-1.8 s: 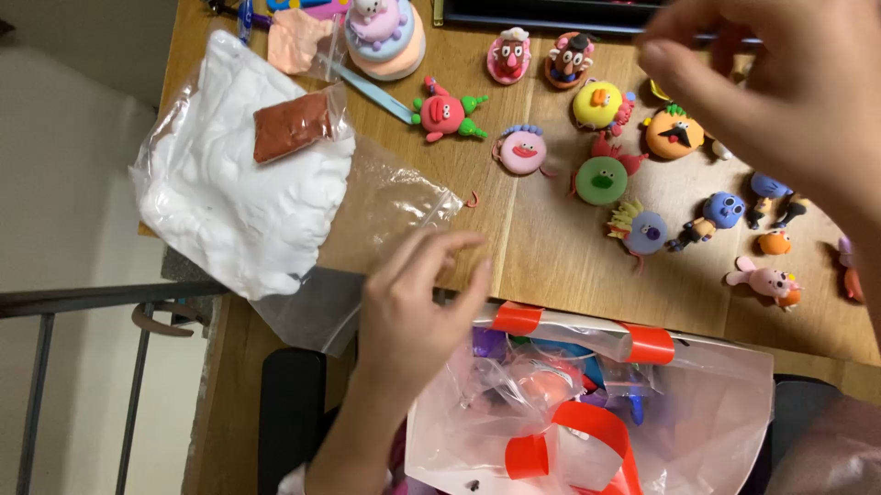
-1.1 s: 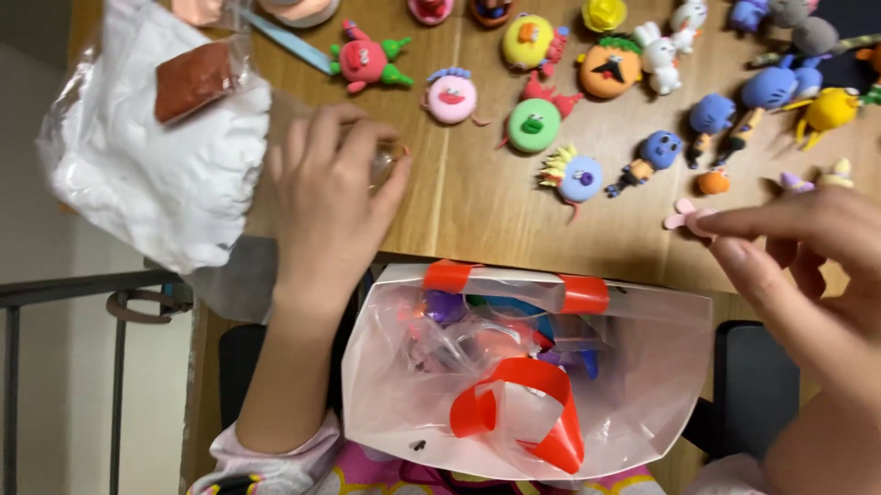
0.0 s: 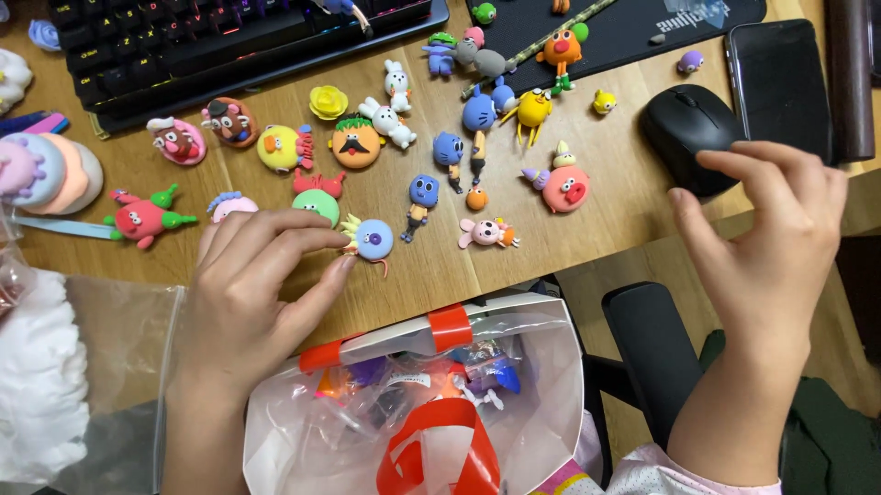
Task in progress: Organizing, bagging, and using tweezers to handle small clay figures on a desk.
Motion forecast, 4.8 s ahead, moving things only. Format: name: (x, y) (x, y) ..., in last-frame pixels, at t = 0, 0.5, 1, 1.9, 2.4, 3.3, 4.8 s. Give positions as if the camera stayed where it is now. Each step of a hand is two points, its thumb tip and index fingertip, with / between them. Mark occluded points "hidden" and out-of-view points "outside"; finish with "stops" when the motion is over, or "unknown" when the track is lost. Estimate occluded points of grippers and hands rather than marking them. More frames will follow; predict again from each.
gray clay cat figure: (485, 59) (485, 59) (476, 54) (388, 172) (397, 178) (399, 185) (328, 234)
left hand: (349, 256)/(338, 243) (340, 246)/(329, 229) (318, 262)/(309, 245) (386, 207)/(355, 137) (367, 209)/(336, 131) (363, 217)/(324, 142) (315, 266)/(283, 214)
right hand: (685, 188)/(707, 159) (626, 134)/(628, 116) (490, 68)/(503, 47) (395, 185)/(409, 169) (404, 187)/(420, 173) (411, 191)/(424, 181) (564, 65)/(552, 54)

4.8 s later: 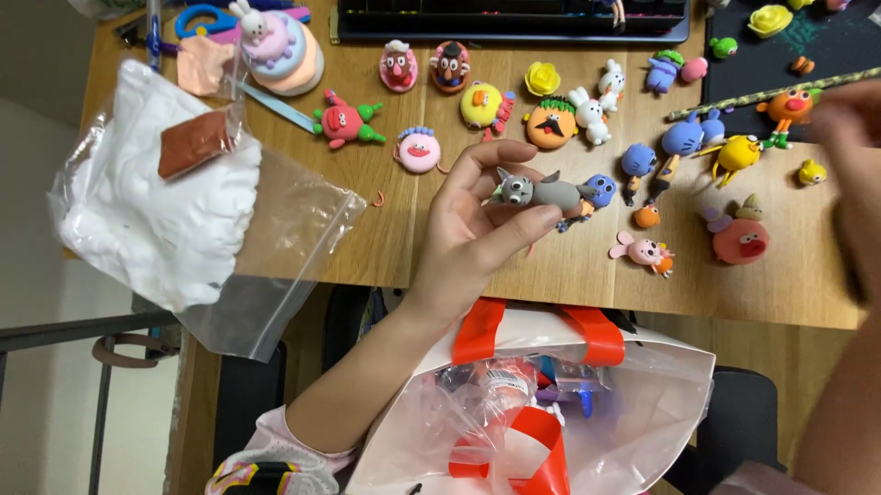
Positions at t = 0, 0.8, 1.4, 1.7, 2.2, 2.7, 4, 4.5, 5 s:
gray clay cat figure: (540, 193) (538, 221) (551, 223) (556, 227) (559, 236) (554, 236) (422, 260) (425, 238) (425, 231)
small gray clay leg piece: hidden (599, 257) (593, 249) (594, 243) (601, 234) (594, 229) (442, 253) (446, 242) (448, 242)
left hand: (550, 214)/(528, 158) (549, 246)/(522, 196) (552, 237)/(550, 192) (564, 247)/(550, 204) (572, 254)/(559, 200) (570, 248)/(566, 209) (416, 274)/(409, 236) (411, 252)/(410, 228) (386, 255)/(376, 220)
right hand: (817, 119)/(808, 104) (599, 275)/(654, 234) (601, 251)/(632, 261) (603, 251)/(621, 271) (611, 239)/(638, 259) (599, 235)/(633, 247) (447, 253)/(450, 264) (453, 243)/(451, 251) (468, 231)/(471, 230)

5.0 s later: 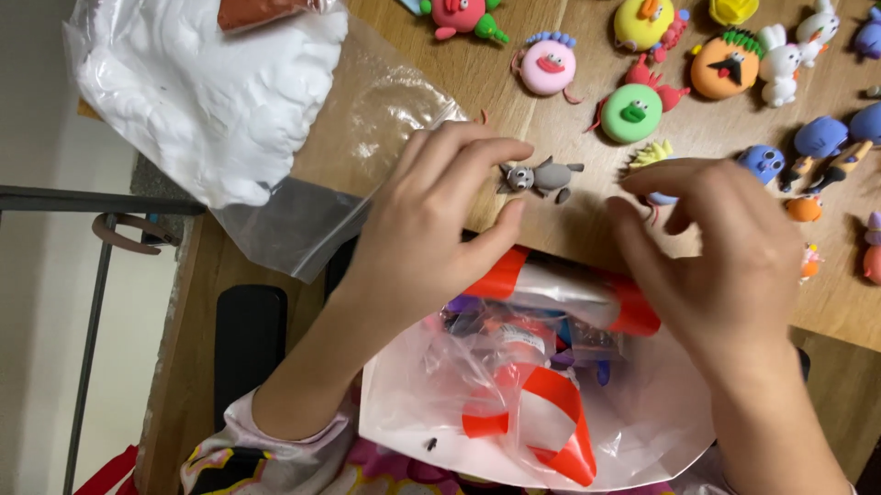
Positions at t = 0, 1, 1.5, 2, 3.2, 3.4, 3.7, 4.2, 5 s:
white bag with red handles: (540, 374) (563, 344) (561, 356) (544, 370) (552, 378) (551, 371) stops
small clear bag with peach clay scraps: hidden hidden hidden hidden hidden (535, 386) (566, 425) (578, 368) (579, 398)
small bag of green clay: hidden (598, 296) (580, 346) (562, 394) (578, 347) (575, 329) stops
left hand: (521, 200)/(523, 153) (435, 481)/(443, 451) (434, 482)/(482, 433) (462, 439)/(422, 447) (521, 446)/(498, 414) (528, 424)/(524, 363) (545, 433)/(521, 433) (541, 434)/(543, 350) (547, 426)/(506, 413)
right hand: (622, 192)/(636, 191) (608, 339)/(626, 335) (591, 357)/(632, 330) (615, 450)/(579, 471) (587, 348)/(560, 339) (577, 416)/(550, 404) (623, 435)/(647, 443) (631, 381)/(637, 374) (631, 402)/(637, 325)

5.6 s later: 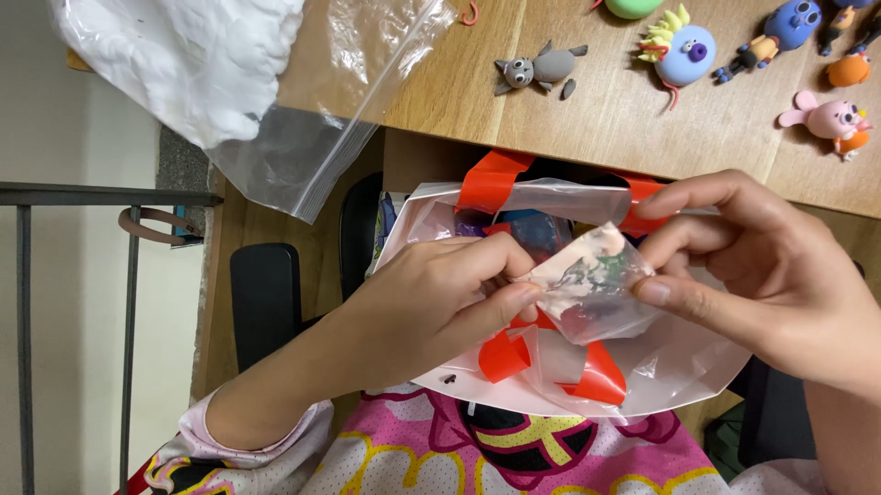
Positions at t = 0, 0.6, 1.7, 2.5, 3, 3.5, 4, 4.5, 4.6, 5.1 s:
small clear bag with peach clay scraps: (589, 285) (525, 290) (675, 58) outside (771, 52) outside (655, 26) (591, 234) (585, 243) hidden
small bag of brown clay: hidden outside outside outside outside outside outside outside outside (589, 167)
left hand: (533, 294)/(522, 301) (479, 262)/(471, 289) (482, 101)/outside outside/(791, 74) outside/(694, 59) outside (604, 21)/(618, 2) outside outside (577, 122)/(606, 80)
right hand: (650, 295)/(643, 215) (651, 320)/(640, 247) (720, 109)/(713, 133) outside (789, 5)/(775, 80) outside (716, 58)/(686, 20) (629, 307)/(598, 217) (618, 309)/(587, 214) (684, 129)/(673, 137)

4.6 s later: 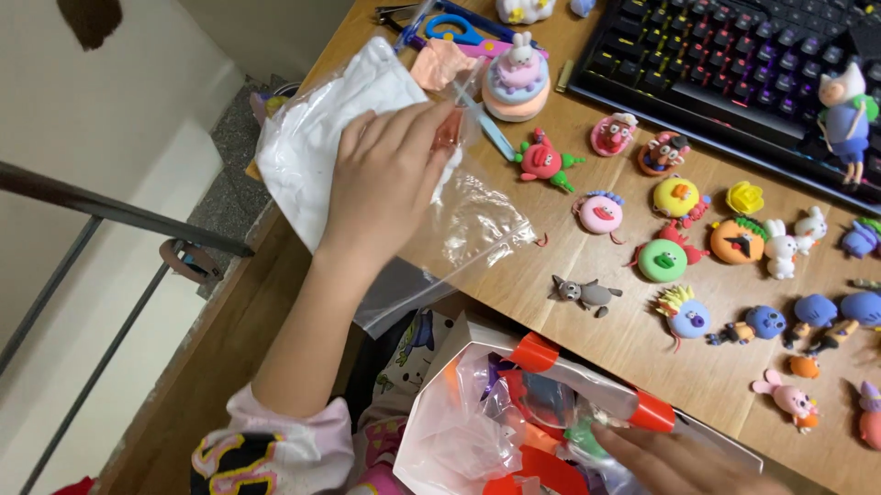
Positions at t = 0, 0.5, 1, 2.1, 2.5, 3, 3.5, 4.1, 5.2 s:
small bag of brown clay: (447, 129) (611, 388) (601, 391) (606, 424) (598, 437) (583, 450) (583, 444) (569, 450) hidden
small bag of peach clay: (443, 63) (443, 63) (443, 63) (443, 63) (443, 63) (443, 63) (443, 63) (443, 63) (465, 59)
light blue tweezers: (487, 127) (487, 127) (487, 127) (487, 127) (487, 127) (487, 127) (487, 127) (487, 127) (474, 112)
left hand: (443, 156)/(454, 114) (627, 384)/(643, 349) (649, 419)/(660, 376) (652, 411)/(644, 409) (641, 415)/(633, 417) (645, 436)/(622, 432) (655, 442)/(635, 434) (596, 432)/(561, 426) (448, 81)/(445, 45)
right hand: outside/(600, 405) (688, 397)/(681, 397) (673, 428)/(698, 380) (659, 428)/(661, 421) (647, 436)/(652, 426) (648, 460)/(648, 442) (668, 455)/(657, 443) (601, 459)/(597, 447) (513, 140)/(510, 110)

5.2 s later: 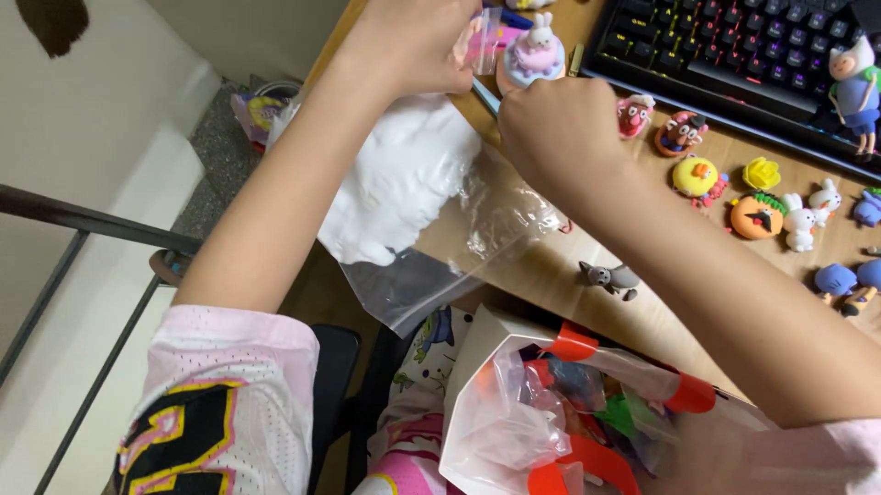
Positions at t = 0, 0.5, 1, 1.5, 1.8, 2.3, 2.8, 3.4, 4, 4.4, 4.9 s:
small bag of peach clay: (475, 41) (461, 29) (680, 175) (820, 235) (880, 265) (864, 311) (866, 365) (873, 361) (810, 333) (783, 317) (766, 298)
light blue tweezers: (486, 96) (577, 107) (730, 124) outside outside (858, 356) (866, 400) outside outside (872, 319) outside
left hand: (461, 64)/(458, 27) (451, 64)/(452, 7) (656, 215)/(679, 147) (798, 233)/outside (863, 302)/(836, 267) (849, 325)/(784, 337) (850, 374)/(767, 381) (872, 367)/(778, 378) (867, 367)/outside (814, 354)/(871, 283) (766, 345)/(811, 268)
right hand: (531, 122)/(527, 91) (500, 105)/(503, 105) (754, 158)/(701, 117) (839, 253)/(825, 249) (836, 281)/(853, 294) (847, 349)/(865, 352) outside outside (841, 322)/(850, 360) (811, 316)/(826, 314) outside

